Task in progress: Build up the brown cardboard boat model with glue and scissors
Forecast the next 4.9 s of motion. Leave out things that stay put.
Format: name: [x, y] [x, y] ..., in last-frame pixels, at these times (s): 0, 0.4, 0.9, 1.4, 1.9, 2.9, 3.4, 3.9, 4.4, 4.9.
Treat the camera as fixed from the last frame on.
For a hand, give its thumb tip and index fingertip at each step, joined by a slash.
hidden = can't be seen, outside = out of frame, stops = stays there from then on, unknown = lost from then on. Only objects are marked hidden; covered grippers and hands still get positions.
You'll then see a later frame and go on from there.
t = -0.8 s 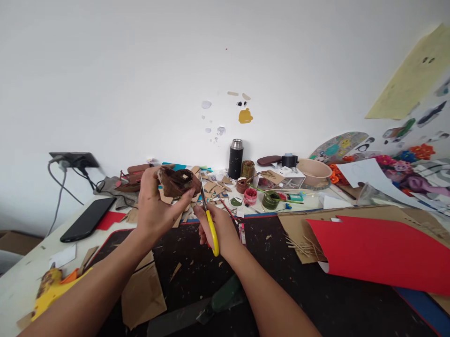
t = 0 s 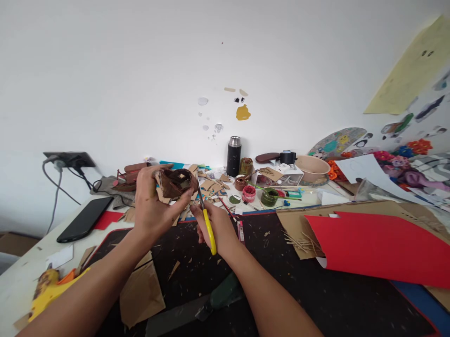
brown cardboard boat model: [176, 182] [176, 182] [177, 182] [177, 181] [177, 180] [165, 169] [164, 167] [165, 167] [168, 168] [176, 173]
left hand: [186, 186]/[172, 166] [187, 186]/[173, 168] [187, 187]/[174, 169] [188, 186]/[175, 172] [188, 185]/[170, 170] [169, 171]/[160, 158] [168, 174]/[151, 155] [171, 177]/[152, 155] [177, 181]/[156, 154] [184, 186]/[168, 159]
right hand: [186, 206]/[191, 217] [186, 205]/[192, 218] [187, 206]/[193, 218] [188, 206]/[195, 217] [194, 207]/[196, 217] [191, 199]/[193, 207] [185, 209]/[192, 212] [184, 218]/[188, 210] [189, 204]/[193, 213] [186, 206]/[189, 217]

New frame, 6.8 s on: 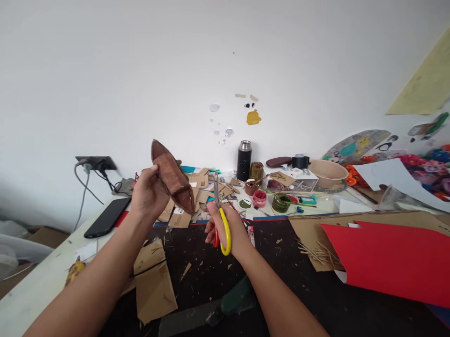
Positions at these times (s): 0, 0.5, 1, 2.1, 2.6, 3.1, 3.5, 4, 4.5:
brown cardboard boat model: [173, 177] [169, 181] [171, 170] [186, 176] [186, 177] [181, 173] [177, 171] [178, 173] [187, 176]
scissors with yellow and red handles: [219, 212] [220, 213] [219, 214] [212, 219] [212, 220] [216, 215] [211, 216] stops
left hand: [161, 164]/[170, 161] [158, 164]/[177, 162] [169, 171]/[160, 158] [190, 185]/[179, 162] [190, 185]/[181, 163] [186, 181]/[175, 160] [183, 180]/[170, 157] [185, 182]/[172, 158] [194, 187]/[176, 163]
right hand: [206, 202]/[206, 214] [203, 203]/[208, 217] [205, 202]/[206, 215] [195, 212]/[202, 228] [194, 214]/[203, 228] [200, 209]/[203, 220] [193, 218]/[200, 215] [198, 209]/[201, 218] [197, 210]/[202, 223]

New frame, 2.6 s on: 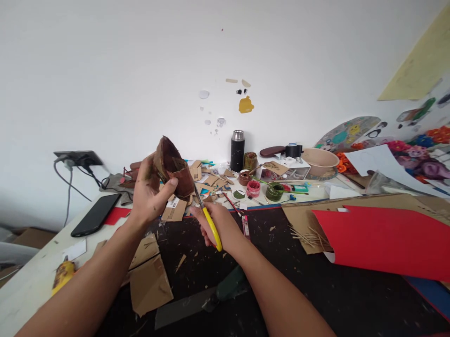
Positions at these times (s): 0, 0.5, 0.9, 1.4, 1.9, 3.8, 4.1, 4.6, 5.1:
brown cardboard boat model: [174, 168] [168, 165] [163, 163] [165, 165] [175, 168] hidden [173, 166] [179, 176] [187, 183]
scissors with yellow and red handles: [205, 212] [209, 207] [203, 208] [206, 209] [206, 210] [208, 211] [212, 206] stops
left hand: [179, 177]/[167, 154] [174, 174]/[161, 151] [170, 172]/[154, 148] [173, 174]/[157, 148] [183, 179]/[163, 154] unknown
right hand: [186, 207]/[196, 221] [191, 201]/[196, 212] [183, 211]/[192, 208] [189, 202]/[194, 211] [188, 203]/[195, 215] [187, 207]/[198, 216] [194, 198]/[204, 211] [199, 190]/[209, 204] [197, 193]/[208, 206]

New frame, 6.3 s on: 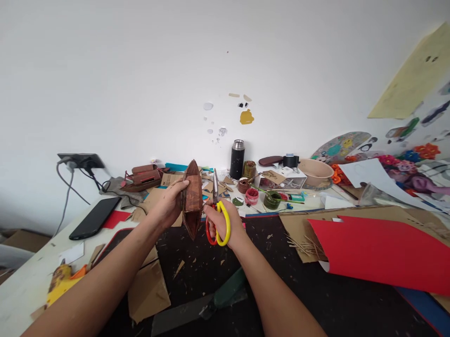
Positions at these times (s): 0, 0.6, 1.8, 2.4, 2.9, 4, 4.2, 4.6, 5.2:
brown cardboard boat model: [193, 198] [196, 199] hidden [197, 204] hidden [193, 201] [194, 208] [201, 219] [200, 222]
scissors with yellow and red handles: [217, 208] [223, 208] [222, 207] [219, 210] [220, 210] [223, 207] [231, 201] [230, 202] [227, 204]
right hand: [199, 204]/[206, 207] [212, 199]/[215, 203] [208, 196]/[214, 203] [205, 197]/[213, 211] [206, 196]/[214, 208] [209, 195]/[216, 204] [220, 188]/[224, 199] [218, 190]/[224, 201] [215, 192]/[220, 201]

